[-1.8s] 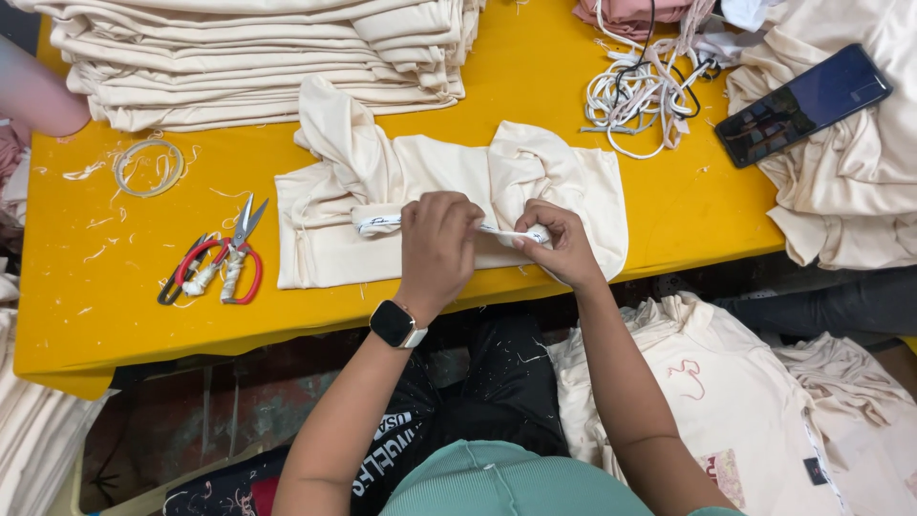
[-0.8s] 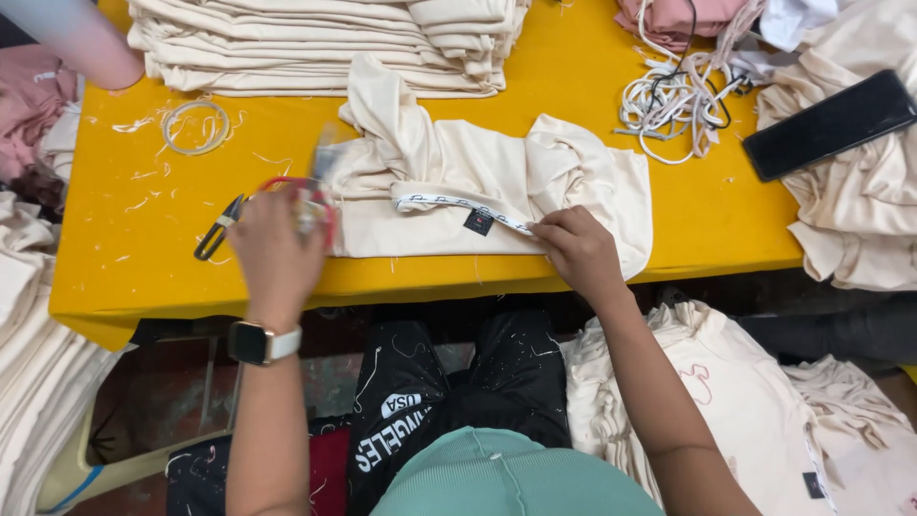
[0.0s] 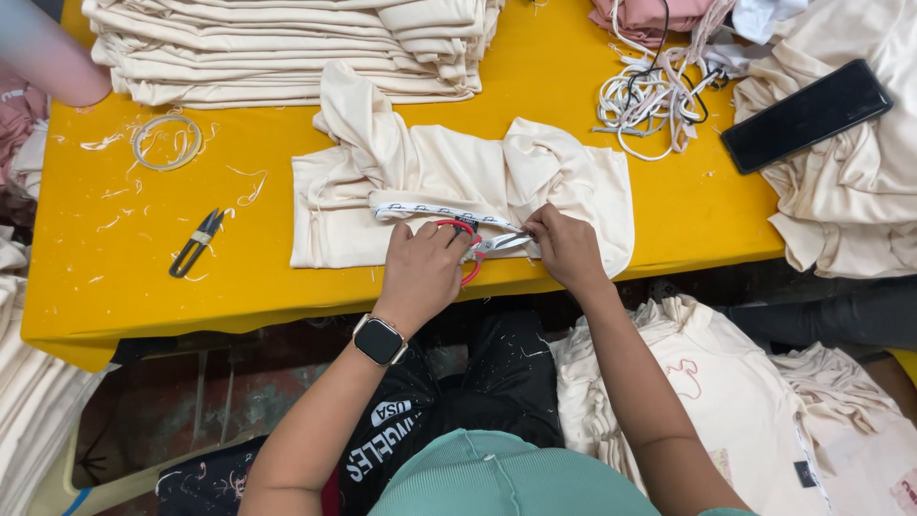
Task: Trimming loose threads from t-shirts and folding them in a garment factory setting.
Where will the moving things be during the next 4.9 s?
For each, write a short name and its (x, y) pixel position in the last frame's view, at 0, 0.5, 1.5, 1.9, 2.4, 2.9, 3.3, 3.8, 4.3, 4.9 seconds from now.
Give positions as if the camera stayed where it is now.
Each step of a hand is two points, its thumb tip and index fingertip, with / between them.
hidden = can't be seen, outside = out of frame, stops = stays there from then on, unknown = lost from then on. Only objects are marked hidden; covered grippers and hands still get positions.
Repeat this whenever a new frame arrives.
cream FUBU t-shirt: (458, 186) (465, 189) (471, 205) (466, 228) (466, 224) (467, 204) (465, 216) (449, 222) (433, 233) (438, 317)
red-handled scissors: (476, 248) (311, 210) (204, 231) stops
left hand: (453, 264)/(466, 240) (319, 235)/(300, 216) (550, 306)/(538, 300) (433, 202)/(415, 209) (382, 218)/(377, 218) (398, 230)/(377, 218) (503, 325)/(514, 315) (314, 204)/(288, 185) (363, 240)/(325, 196) (56, 293)/(47, 270)
right hand: (527, 223)/(533, 226) (628, 207)/(614, 230) (549, 206)/(569, 206) (531, 247)/(512, 251) (545, 250)/(542, 233) (592, 193)/(611, 163) (474, 252)/(475, 225) (466, 237)/(455, 235) (462, 202)/(476, 150) (584, 432)/(570, 394)

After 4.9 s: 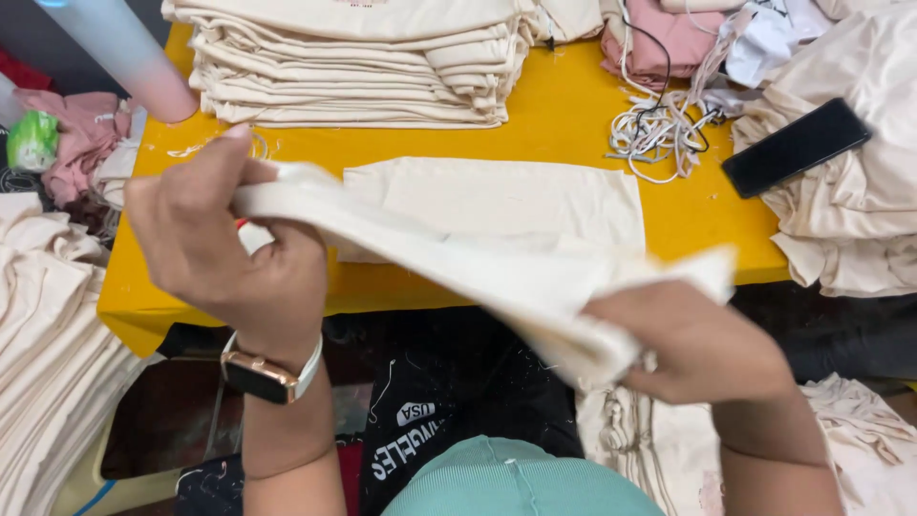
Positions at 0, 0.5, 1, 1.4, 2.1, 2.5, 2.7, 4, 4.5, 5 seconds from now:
cream FUBU t-shirt: (480, 258) (514, 228) (510, 231) (520, 211) (528, 210) (508, 213) (504, 200) (500, 190) (496, 187) (491, 192)
left hand: (226, 185)/(247, 148) (361, 128)/(363, 102) (556, 146)/(541, 137) (543, 128)/(521, 73) (550, 132)/(538, 87) (632, 211)/(591, 155) (577, 182)/(571, 160) (528, 235)/(526, 213) (530, 214)/(525, 219) (531, 214)/(523, 216)
right hand: (602, 371)/(589, 341) (650, 190)/(673, 165) (639, 234)/(655, 244) (712, 205)/(712, 199) (675, 180)/(700, 162) (703, 183)/(701, 177) (674, 158)/(680, 147) (572, 218)/(577, 206) (564, 218)/(557, 216) (671, 199)/(641, 214)

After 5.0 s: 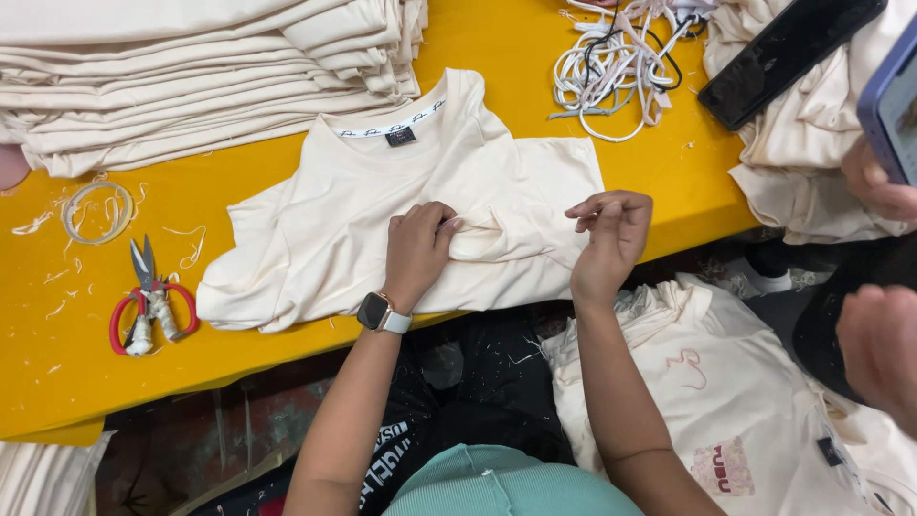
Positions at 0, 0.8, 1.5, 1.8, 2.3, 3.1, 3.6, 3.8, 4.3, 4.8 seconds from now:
cream FUBU t-shirt: (408, 204) (417, 214) (413, 219) (417, 219) (417, 237) (413, 232) (408, 235) (410, 235) (410, 228) (409, 226)
red-handled scissors: (150, 301) (150, 301) (150, 301) (150, 301) (150, 301) (150, 301) (135, 293) (136, 280) (448, 301) (475, 293)
left hand: (462, 223)/(454, 223) (457, 244)/(450, 232) (408, 240)/(411, 206) (413, 248)/(409, 211) (427, 276)/(451, 270) (322, 297)/(327, 271) (145, 318)/(115, 328) (180, 304)/(142, 295) (446, 343)/(441, 305) (467, 332)/(465, 297)
right hand: (621, 201)/(587, 220) (591, 250)/(585, 246) (619, 234)/(603, 223) (624, 231)/(583, 220) (632, 236)/(608, 280) (546, 251)/(576, 171) (495, 254)/(532, 208) (504, 256)/(538, 220) (518, 257)/(539, 216) (512, 261)/(539, 217)

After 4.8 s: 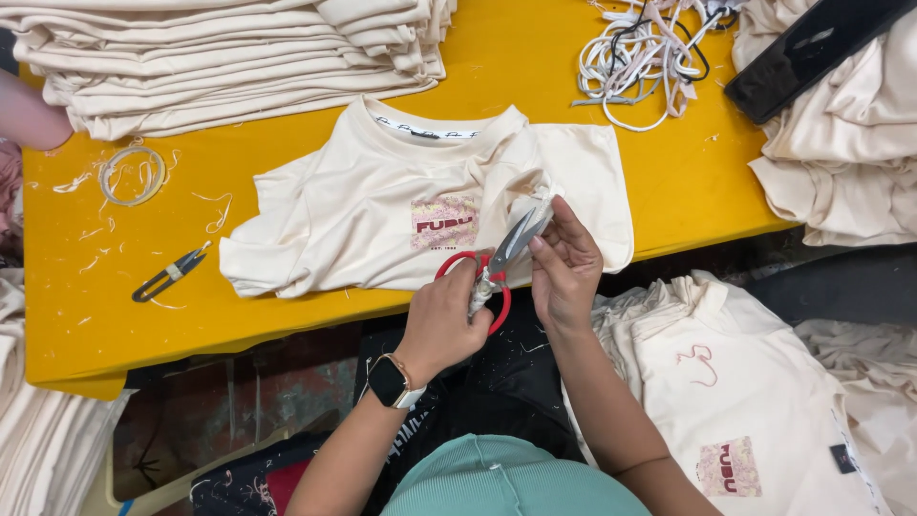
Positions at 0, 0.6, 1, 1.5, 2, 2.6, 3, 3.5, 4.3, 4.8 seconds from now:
red-handled scissors: (491, 272) (495, 270) (493, 277) (494, 276) (503, 276) (502, 274) (496, 281) (496, 280) (152, 250) (116, 246)
left hand: (481, 311)/(481, 276) (483, 308)/(488, 273) (479, 312)/(490, 283) (482, 316)/(480, 276) (490, 319)/(496, 282) (493, 317)/(499, 285) (488, 318)/(493, 294) (487, 321)/(493, 286) (155, 255)/(143, 256) (228, 219)/(229, 245)
right hand: (530, 243)/(559, 201) (526, 243)/(557, 201) (534, 241)/(557, 205) (533, 243)/(561, 202) (532, 249)/(565, 206) (533, 249)/(557, 209) (525, 252)/(552, 209) (528, 255)/(554, 212) (506, 228)/(515, 224) (624, 256)/(634, 255)

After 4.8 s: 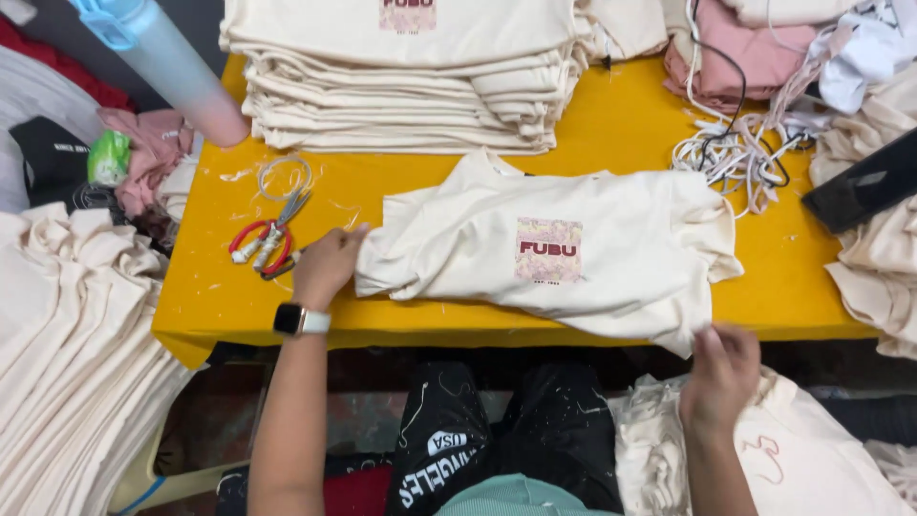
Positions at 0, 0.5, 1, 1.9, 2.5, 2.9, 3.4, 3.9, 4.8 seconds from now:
cream FUBU t-shirt: (545, 244) (508, 234) (517, 236) (554, 243) (552, 244) (546, 246) (555, 249) (555, 252) (561, 275)
left hand: (366, 230)/(353, 253) (323, 185)/(305, 165) (325, 191)/(321, 134) (511, 195)/(521, 181) (536, 287)/(529, 255) (461, 285)/(457, 279) (445, 290)/(450, 254) (462, 299)/(446, 256) (495, 323)/(488, 302)
right hand: (706, 328)/(716, 328) (482, 161)/(498, 114) (407, 227)/(442, 161) (549, 283)/(539, 285) (552, 254)/(542, 255) (577, 280)/(588, 273) (631, 291)/(608, 268) (640, 302)/(609, 284) (676, 322)/(644, 353)

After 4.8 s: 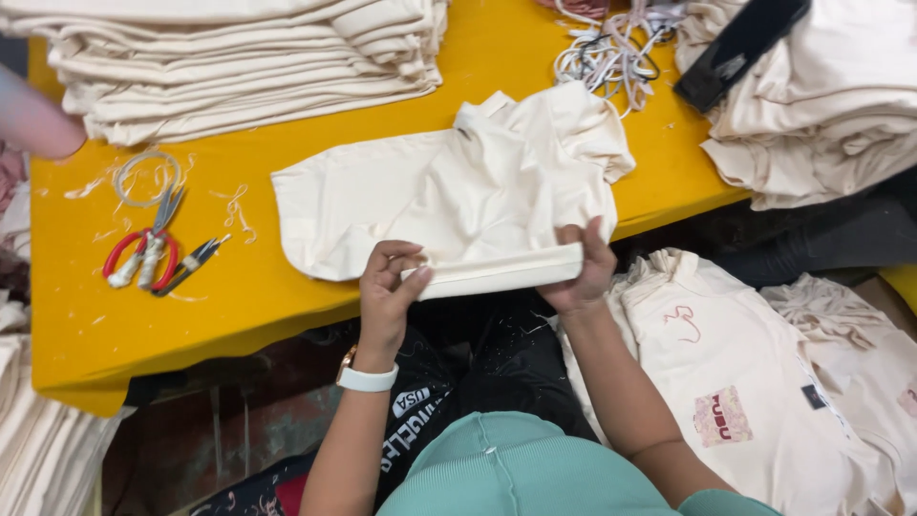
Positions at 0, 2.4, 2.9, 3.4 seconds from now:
cream FUBU t-shirt: (480, 201) hidden hidden (593, 177)

